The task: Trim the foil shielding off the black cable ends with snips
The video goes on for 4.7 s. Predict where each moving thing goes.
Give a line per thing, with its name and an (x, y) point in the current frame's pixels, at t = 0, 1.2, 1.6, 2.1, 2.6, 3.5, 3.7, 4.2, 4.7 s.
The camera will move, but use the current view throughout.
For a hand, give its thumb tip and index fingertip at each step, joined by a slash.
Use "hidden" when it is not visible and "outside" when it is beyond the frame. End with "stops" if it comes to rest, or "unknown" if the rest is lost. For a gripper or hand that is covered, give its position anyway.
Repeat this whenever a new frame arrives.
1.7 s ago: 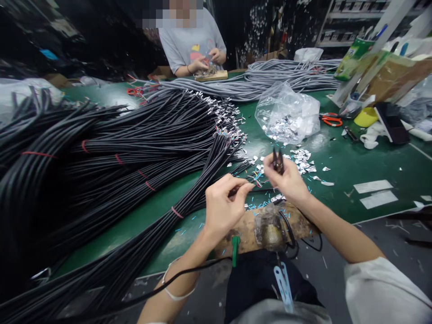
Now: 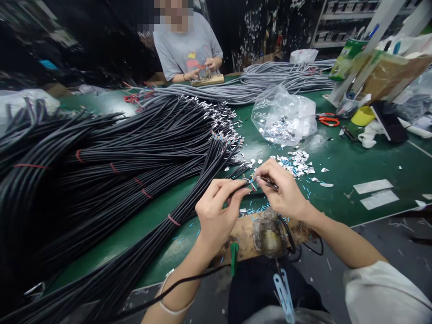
black thread snips: (269, 183) (279, 188) (280, 185) (279, 188) (281, 189) (271, 183) (272, 181) (275, 185) (271, 183)
left hand: (244, 188)/(245, 182) (246, 191)/(249, 204) (244, 189)/(248, 201) (243, 191)/(247, 197) (245, 192)/(248, 203) (247, 196)/(250, 201) (248, 195)/(249, 197) (245, 192)/(248, 203) (244, 191)/(250, 176)
right hand: (262, 182)/(255, 183) (261, 183)/(252, 181) (260, 184)/(253, 181) (257, 189)/(253, 186) (262, 185)/(252, 185) (255, 189)/(255, 193) (255, 186)/(254, 191) (257, 188)/(248, 187) (254, 184)/(252, 186)

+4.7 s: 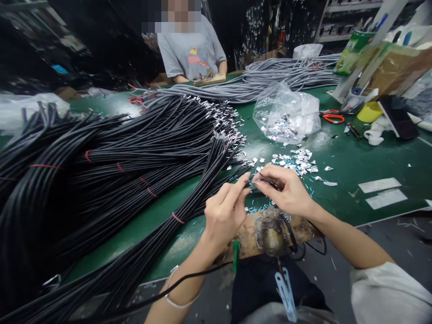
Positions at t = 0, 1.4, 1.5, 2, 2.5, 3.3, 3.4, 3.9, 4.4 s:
black thread snips: (273, 182) (267, 160) (267, 158) (261, 155) (254, 174) (251, 172) (252, 173) (253, 174) (258, 169)
black cable: (238, 187) (238, 170) (237, 169) hidden hidden hidden hidden hidden hidden
black cable: hidden hidden hidden (230, 160) (227, 174) (223, 173) (223, 173) (222, 174) (226, 176)
left hand: (245, 190)/(251, 175) (239, 172)/(241, 171) (240, 169)/(241, 167) (235, 167)/(233, 155) (235, 175)/(237, 174) (233, 173)/(229, 175) (233, 174)/(229, 175) (233, 173)/(230, 176) (238, 177)/(234, 179)
right hand: (255, 183)/(253, 185) (262, 160)/(261, 165) (260, 156)/(260, 162) (247, 152)/(246, 155) (246, 172)/(240, 174) (238, 172)/(234, 164) (239, 171)/(234, 165) (238, 172)/(234, 168) (238, 170)/(238, 167)

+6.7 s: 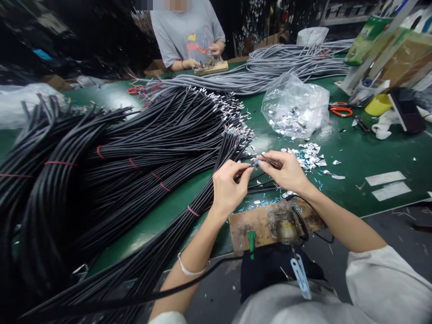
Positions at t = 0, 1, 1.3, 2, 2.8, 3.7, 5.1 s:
black thread snips: (273, 162) (269, 169) (271, 169) (271, 167) (267, 158) (280, 159) (274, 171)
left hand: (252, 169)/(253, 168) (244, 167)/(248, 162) (245, 167)/(247, 163) (244, 163)/(246, 167) (253, 172)/(253, 174) (254, 173)/(253, 188) (245, 173)/(247, 173)
right hand: (259, 164)/(254, 163) (255, 166)/(245, 162) (255, 166)/(245, 162) (256, 162)/(248, 161) (254, 166)/(258, 174) (258, 168)/(259, 170) (256, 167)/(248, 171)

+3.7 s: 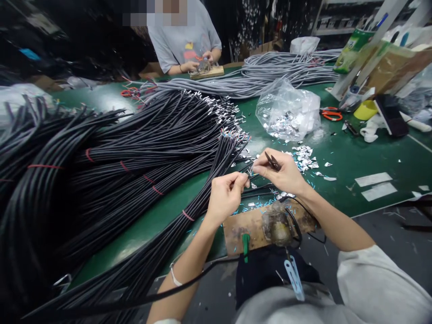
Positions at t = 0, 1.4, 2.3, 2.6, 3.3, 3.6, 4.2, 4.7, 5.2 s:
black thread snips: (272, 161) (267, 173) (272, 167) (271, 162) (261, 163) (300, 136) (270, 171) (266, 160) (274, 165)
left hand: (247, 175)/(247, 190) (238, 175)/(240, 175) (240, 171)/(240, 187) (249, 178)/(249, 185) (249, 176)/(247, 187) (244, 173)/(246, 179) (248, 176)/(244, 178) (244, 176)/(248, 183) (244, 175)/(247, 182)
right hand: (251, 170)/(252, 172) (249, 169)/(241, 173) (253, 166)/(248, 165) (247, 174)/(254, 175) (248, 177)/(248, 179) (280, 138)/(280, 146) (257, 170)/(250, 168) (251, 174)/(250, 175) (252, 171)/(249, 172)

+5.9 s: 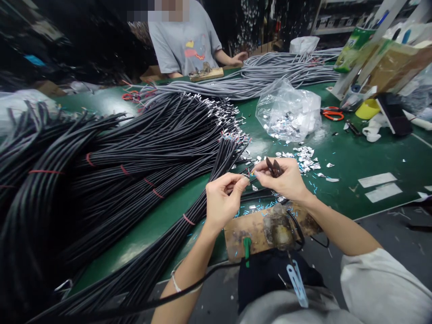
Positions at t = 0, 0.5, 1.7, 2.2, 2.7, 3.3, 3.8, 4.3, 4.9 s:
black thread snips: (274, 168) (268, 184) (269, 166) (266, 169) (277, 152) (278, 157) (273, 169) stops
black cable: hidden hidden hidden hidden hidden (243, 165) (243, 176) (240, 176) (241, 182)
left hand: (247, 179)/(248, 184) (244, 173)/(245, 182) (253, 181)/(244, 180) (247, 183)/(258, 173) (251, 179)/(252, 176) (251, 166)/(253, 159) (251, 176)/(252, 171) (250, 176)/(252, 173) (247, 178)/(249, 179)
right hand: (254, 173)/(253, 176) (254, 181)/(247, 180) (250, 172)/(247, 176) (250, 180)/(249, 184) (267, 146)/(260, 153) (265, 155)/(262, 155) (257, 168)/(255, 169) (259, 167)/(252, 164) (254, 172)/(252, 176)

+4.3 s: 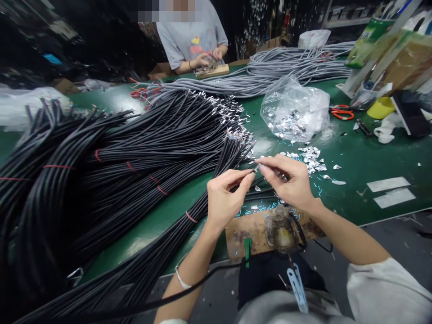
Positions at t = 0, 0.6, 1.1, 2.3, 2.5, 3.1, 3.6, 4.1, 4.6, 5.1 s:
black thread snips: (278, 173) (277, 170) (271, 169) (279, 171) (282, 171) (275, 193) (282, 171) (277, 176) (278, 172) (278, 176)
black cable: (242, 176) (242, 183) (235, 177) (239, 176) (241, 177) (247, 185) (245, 179) (244, 180) stops
left hand: (253, 177)/(254, 173) (249, 178)/(251, 180) (243, 174)/(241, 175) (247, 173)/(249, 173) (251, 176)/(252, 175) (258, 180)/(249, 198) (253, 175)/(255, 183) (256, 180)/(254, 176) (250, 178)/(250, 175) (249, 177)/(255, 183)
right hand: (261, 168)/(255, 164) (256, 173)/(254, 176) (257, 169)/(252, 160) (261, 174)/(253, 172) (261, 172)/(254, 168) (267, 177)/(254, 171) (259, 171)/(255, 171) (262, 174)/(257, 172) (261, 174)/(257, 177) (257, 172)/(254, 174)

